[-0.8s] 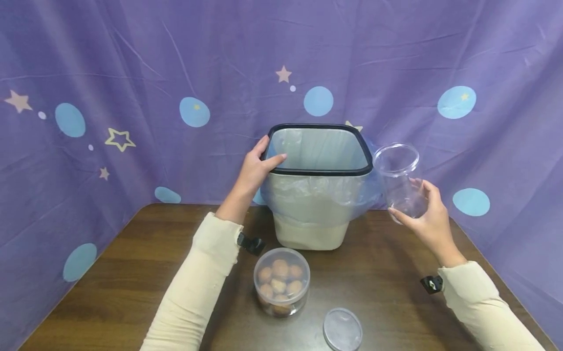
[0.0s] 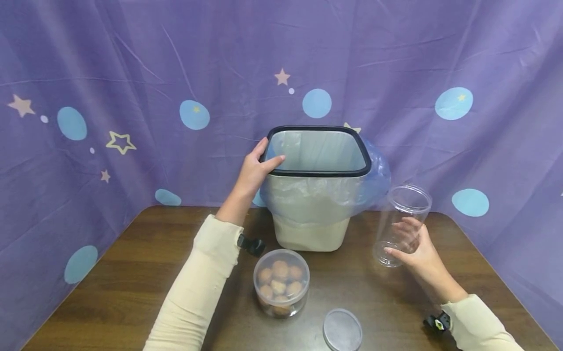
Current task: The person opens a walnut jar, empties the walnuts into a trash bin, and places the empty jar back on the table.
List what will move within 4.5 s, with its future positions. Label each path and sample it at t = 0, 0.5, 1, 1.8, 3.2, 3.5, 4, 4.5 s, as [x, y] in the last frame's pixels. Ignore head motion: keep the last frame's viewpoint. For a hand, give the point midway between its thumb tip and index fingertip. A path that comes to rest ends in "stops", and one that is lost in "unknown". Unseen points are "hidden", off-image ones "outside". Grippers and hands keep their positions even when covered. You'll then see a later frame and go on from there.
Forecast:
tall empty clear plastic jar: [400, 226] [391, 235] [394, 241] stops
left hand: [269, 146] [268, 146] [268, 146] [267, 145] [249, 228] [255, 247] [257, 262] [259, 276]
right hand: [388, 234] [380, 243] [383, 248] [412, 229] [352, 268] [331, 271] [308, 276] [301, 274]

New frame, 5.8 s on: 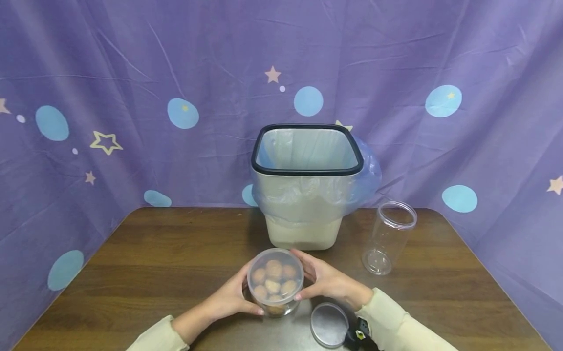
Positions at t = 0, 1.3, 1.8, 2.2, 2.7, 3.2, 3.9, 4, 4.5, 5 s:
clear jar of walnuts: [275, 287] [278, 272] [282, 276] [289, 267] [292, 259] [296, 253] [296, 248] [296, 249] [296, 251] [296, 254]
wide translucent screw lid: [275, 276] [279, 261] [284, 262] [291, 253] [296, 243] [301, 235] [303, 233] [304, 234] [303, 238] [304, 241]
left hand: [256, 282] [257, 267] [259, 265] [268, 255] [275, 247] [281, 240] [286, 238] [286, 239] [285, 244] [286, 244]
right hand: [287, 271] [290, 259] [296, 260] [303, 251] [306, 242] [309, 232] [305, 236] stops

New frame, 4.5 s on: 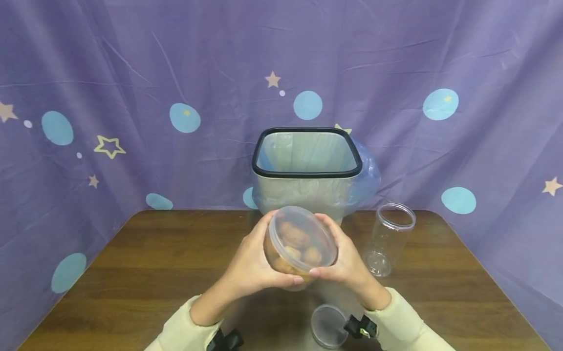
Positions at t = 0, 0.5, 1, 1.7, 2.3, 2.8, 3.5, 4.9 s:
clear jar of walnuts: [296, 252] [297, 255] [295, 259] [297, 264] [289, 252] [289, 246] [291, 244] [295, 246]
wide translucent screw lid: [304, 239] [304, 242] [301, 245] [304, 251] [294, 237] [295, 234] [298, 234] [301, 236]

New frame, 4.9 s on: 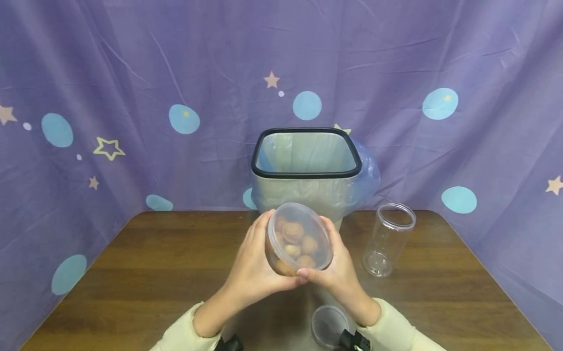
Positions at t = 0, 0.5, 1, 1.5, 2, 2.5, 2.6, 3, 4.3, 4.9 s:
clear jar of walnuts: [295, 247] [294, 247] [294, 251] [293, 263] [295, 269] [297, 279] [297, 280] [293, 269] [293, 266] [292, 273]
wide translucent screw lid: [301, 237] [299, 240] [299, 243] [299, 250] [300, 255] [305, 266] [305, 267] [299, 254] [299, 253] [298, 261]
left hand: [284, 243] [284, 245] [284, 247] [281, 253] [280, 258] [283, 268] [283, 268] [279, 257] [282, 257] [279, 262]
right hand: [300, 241] [298, 246] [299, 248] [301, 252] [306, 253] [311, 263] [312, 262] [314, 253] [308, 257] [309, 262]

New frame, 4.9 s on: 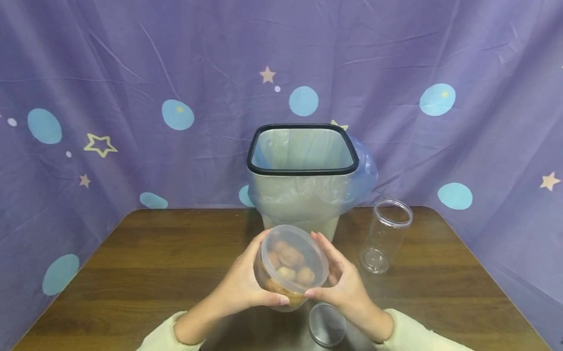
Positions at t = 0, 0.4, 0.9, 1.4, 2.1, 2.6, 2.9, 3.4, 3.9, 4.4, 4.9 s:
clear jar of walnuts: [289, 272] [288, 279] [289, 286] [286, 281] [280, 268] [282, 264] [282, 264] [280, 263] [281, 264] [282, 265] [284, 267]
wide translucent screw lid: [295, 259] [295, 264] [296, 272] [293, 267] [287, 257] [288, 258] [288, 257] [286, 255] [286, 257] [288, 258] [290, 261]

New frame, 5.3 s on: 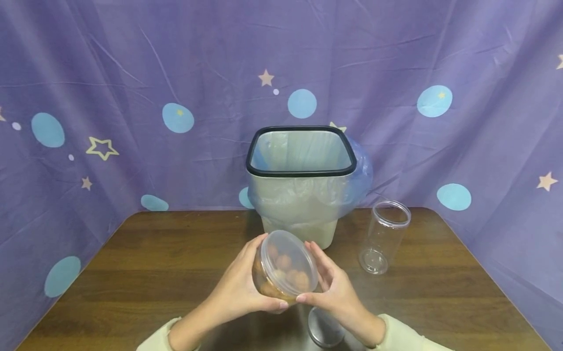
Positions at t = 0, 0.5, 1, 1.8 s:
clear jar of walnuts: [282, 272] [281, 280] [282, 286] [280, 280]

